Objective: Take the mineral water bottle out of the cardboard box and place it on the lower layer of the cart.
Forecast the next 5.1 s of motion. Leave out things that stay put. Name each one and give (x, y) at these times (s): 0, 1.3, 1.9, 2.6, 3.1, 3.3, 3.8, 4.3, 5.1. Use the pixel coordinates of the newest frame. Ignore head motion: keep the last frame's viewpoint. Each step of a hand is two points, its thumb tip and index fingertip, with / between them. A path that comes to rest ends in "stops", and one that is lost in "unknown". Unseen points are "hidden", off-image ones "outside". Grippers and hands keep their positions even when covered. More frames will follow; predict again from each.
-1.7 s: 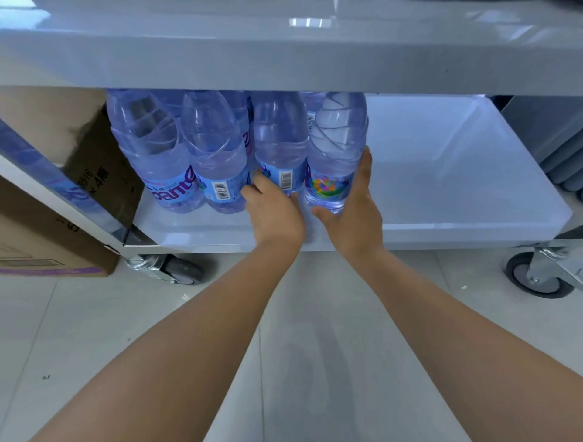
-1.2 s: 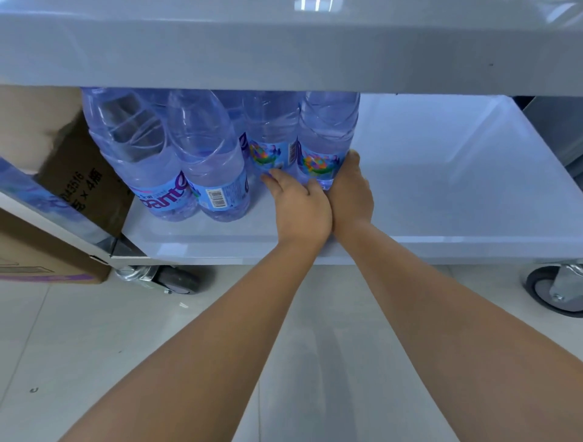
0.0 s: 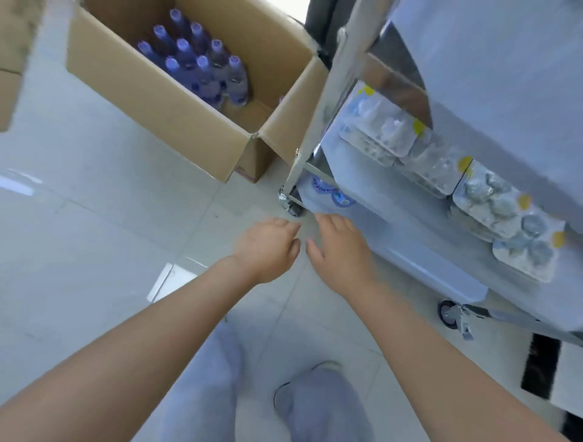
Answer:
clear water bottle with blue label: (237, 82) (237, 82) (238, 84) (206, 39) (187, 100) (218, 165) (358, 286) (377, 237) (380, 215)
clear water bottle with blue label: hidden (269, 70) (269, 99) (224, 22) (203, 104) (242, 187) (394, 324) (398, 259) (400, 230)
left hand: (298, 233)/(296, 220) (231, 52)/(228, 39) (235, 74)/(236, 66) (200, 31)/(201, 19) (188, 100)/(188, 79) (220, 168)/(227, 144) (358, 294)/(361, 273) (389, 241)/(384, 228) (383, 230)/(376, 200)
right hand: (309, 237)/(317, 215) (256, 79)/(275, 78) (270, 101)/(280, 99) (215, 35)/(229, 32) (196, 114)/(214, 113) (234, 192)/(256, 194) (383, 317)/(401, 316) (398, 257)/(410, 261) (385, 234)/(427, 230)

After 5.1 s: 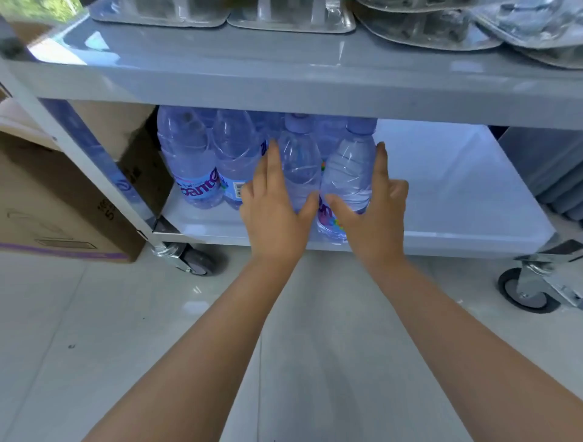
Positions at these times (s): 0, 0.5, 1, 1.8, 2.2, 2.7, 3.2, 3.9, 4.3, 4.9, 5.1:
clear water bottle with blue label: (299, 169) (288, 165) (286, 158) (282, 170) stops
clear water bottle with blue label: (349, 180) (337, 168) (334, 162) (327, 177) stops
clear water bottle with blue label: (10, 161) (10, 161) (10, 161) (10, 161) (10, 161) (10, 161) (10, 161) outside outside hidden hidden
left hand: (317, 187)/(268, 139) (299, 207)/(271, 183) (299, 194)/(267, 191) outside unknown
right hand: (327, 193)/(383, 139) (323, 213)/(362, 165) (315, 202)/(358, 163) outside/(52, 153) unknown

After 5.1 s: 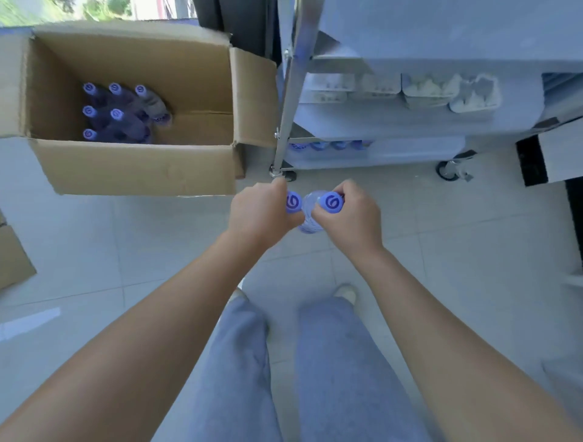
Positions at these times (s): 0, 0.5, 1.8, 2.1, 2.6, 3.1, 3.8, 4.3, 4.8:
clear water bottle with blue label: (291, 203) (457, 198) (413, 145) (407, 143) (403, 122) (394, 85) (388, 82) (382, 73) (382, 72)
clear water bottle with blue label: (318, 210) (473, 211) (430, 145) (428, 141) (425, 117) (416, 87) (408, 71) (402, 66) (403, 65)
left hand: (297, 207)/(278, 199) (472, 202)/(452, 192) (427, 145)/(409, 129) (418, 157)/(402, 135) (406, 142)/(390, 129) (399, 101)/(380, 92) (396, 107)/(383, 94) (386, 104)/(376, 87) (384, 104)/(379, 87)
right hand: (320, 205)/(335, 204) (493, 206)/(503, 202) (434, 144)/(457, 127) (416, 158)/(448, 139) (411, 151)/(422, 137) (400, 120)/(416, 109) (391, 119)/(406, 94) (393, 110)/(404, 85) (393, 110)/(399, 85)

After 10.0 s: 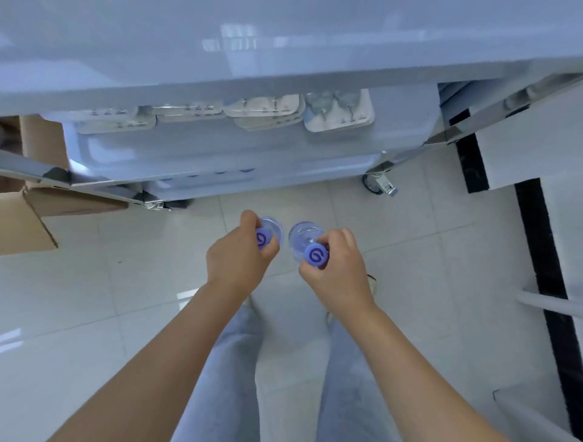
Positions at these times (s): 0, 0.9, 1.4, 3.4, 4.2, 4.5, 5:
clear water bottle with blue label: (267, 233) (287, 183) (276, 167) (261, 98) hidden hidden hidden
clear water bottle with blue label: (308, 242) (308, 182) (305, 170) (289, 86) hidden hidden hidden
left hand: (270, 229)/(254, 225) (298, 180)/(287, 168) (289, 181)/(255, 162) (279, 126)/(266, 112) (273, 189)/(268, 167) (201, 245)/(188, 222) outside
right hand: (307, 261)/(315, 249) (307, 178)/(314, 161) (292, 183)/(320, 159) (285, 115)/(301, 95) (285, 175)/(283, 156) (233, 231)/(230, 210) outside

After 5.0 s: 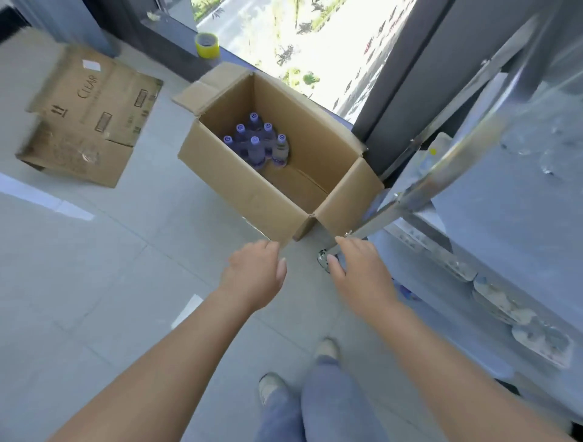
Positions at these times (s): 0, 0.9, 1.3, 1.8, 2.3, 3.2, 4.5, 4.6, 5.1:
clear water bottle with blue label: (256, 152) (256, 152) (258, 148) (259, 153) (282, 167) (348, 385) (460, 332) (458, 331) (456, 317)
clear water bottle with blue label: (281, 150) (281, 150) (279, 150) (276, 159) (298, 179) (366, 422) (471, 347) (470, 347) (474, 341)
left hand: (283, 253)/(275, 247) (255, 129)/(251, 126) (255, 147)/(259, 139) (256, 141)/(259, 137) (275, 152)/(276, 146) (357, 401)/(365, 383) (473, 345)/(470, 323) (473, 347)/(467, 321) (459, 344)/(453, 310)
right hand: (332, 251)/(338, 245) (274, 131)/(284, 128) (278, 142)/(283, 135) (278, 147)/(281, 144) (295, 164)/(303, 160) outside/(396, 439) (488, 353)/(496, 351) (485, 351)/(502, 350) (459, 346)/(505, 348)

